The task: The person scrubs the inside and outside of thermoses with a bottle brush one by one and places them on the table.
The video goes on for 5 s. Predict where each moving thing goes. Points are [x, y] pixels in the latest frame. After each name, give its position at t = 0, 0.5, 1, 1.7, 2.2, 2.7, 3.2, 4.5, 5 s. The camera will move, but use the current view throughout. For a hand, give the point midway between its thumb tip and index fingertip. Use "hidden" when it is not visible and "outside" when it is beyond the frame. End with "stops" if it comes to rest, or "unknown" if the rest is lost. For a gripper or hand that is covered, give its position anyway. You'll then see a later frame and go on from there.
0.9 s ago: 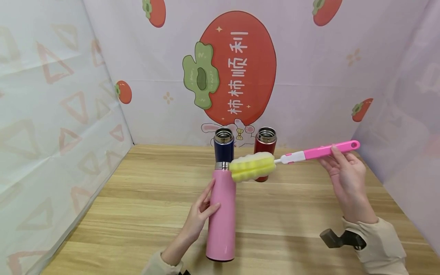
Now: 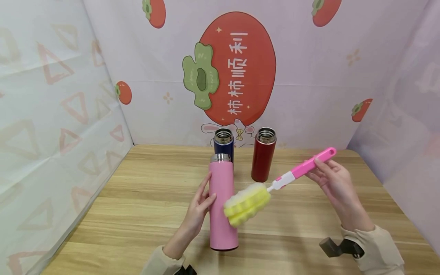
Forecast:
pink thermos: [221, 203] [222, 203] [221, 206] [220, 212] [219, 214] [218, 214] [220, 211] [220, 208] [219, 213]
pink-handled sponge bottle brush: [283, 181] [278, 197] [277, 192] [285, 164] [288, 158] [295, 157] [292, 160] [282, 188] [291, 167]
left hand: [213, 184] [213, 183] [214, 186] [214, 189] [215, 191] [216, 192] [213, 192] [213, 189] [214, 193]
right hand: [317, 160] [307, 167] [308, 164] [322, 148] [328, 147] [336, 147] [333, 149] [313, 160] [330, 150]

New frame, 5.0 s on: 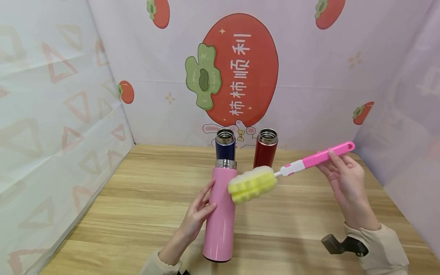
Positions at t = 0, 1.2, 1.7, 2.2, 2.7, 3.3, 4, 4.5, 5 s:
pink thermos: [221, 212] [209, 188] [200, 174] [201, 174] [200, 171] [195, 171] [196, 176] [198, 177] [202, 174]
pink-handled sponge bottle brush: [292, 168] [297, 179] [291, 192] [287, 189] [271, 194] [285, 194] [296, 189] [289, 188] [274, 196]
left hand: [215, 193] [199, 175] [187, 164] [184, 163] [182, 162] [180, 165] [179, 168] [180, 169] [185, 168]
right hand: [332, 152] [337, 164] [330, 172] [324, 174] [306, 180] [324, 180] [336, 176] [329, 175] [312, 181]

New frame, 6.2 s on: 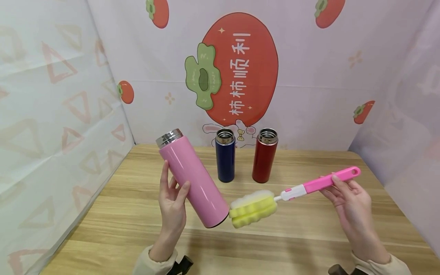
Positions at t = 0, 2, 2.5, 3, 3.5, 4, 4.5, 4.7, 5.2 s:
pink thermos: [193, 179] [178, 163] [172, 163] [170, 166] [167, 168] stops
pink-handled sponge bottle brush: [294, 192] [308, 194] stops
left hand: [176, 172] [172, 158] [167, 158] [164, 162] [161, 166] [158, 170] [162, 179] [172, 182] [199, 174]
right hand: [335, 177] [350, 183] [352, 185] [349, 185] stops

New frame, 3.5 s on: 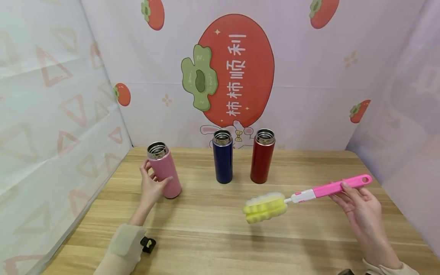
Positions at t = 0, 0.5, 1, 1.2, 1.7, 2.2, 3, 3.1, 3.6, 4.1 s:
dark blue thermos: [223, 157] [223, 157] [223, 157] [223, 157] [223, 157] [223, 157] [223, 157] [223, 157] [224, 162] [227, 175]
left hand: [159, 168] [155, 172] [160, 182] [170, 184] [197, 175] [211, 161] [220, 151] [221, 151] [223, 156] [226, 168]

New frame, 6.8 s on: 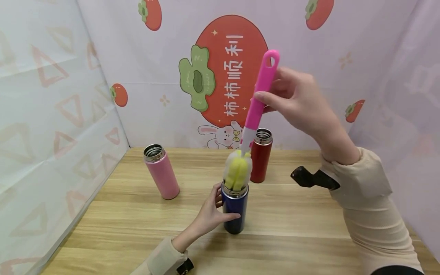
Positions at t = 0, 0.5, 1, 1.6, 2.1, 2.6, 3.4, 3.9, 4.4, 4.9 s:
dark blue thermos: [234, 205] [235, 205] [234, 205] [234, 204] [235, 204] [227, 199] [209, 204] [208, 206] stops
pink-handled sponge bottle brush: [250, 130] [242, 137] [235, 153] [233, 186] [237, 187] [240, 189] [253, 190] [267, 189] [276, 187] [269, 186]
left hand: [233, 199] [234, 199] [233, 199] [234, 199] [235, 200] [228, 203] [219, 205] stops
right hand: [258, 90] [242, 110] [233, 130] [226, 164] [237, 171] [255, 176] [293, 176] [312, 174] [322, 173] [313, 171]

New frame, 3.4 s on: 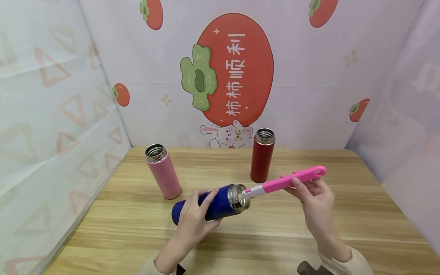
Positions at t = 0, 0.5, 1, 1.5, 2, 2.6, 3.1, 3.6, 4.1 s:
pink-handled sponge bottle brush: [255, 191] [270, 190] [278, 188] [272, 187] [252, 193] [250, 195] [257, 193] [273, 190] [281, 188]
right hand: [296, 177] [315, 175] [325, 174] [316, 172] [278, 187] [280, 187] [298, 178] [320, 173] [331, 172]

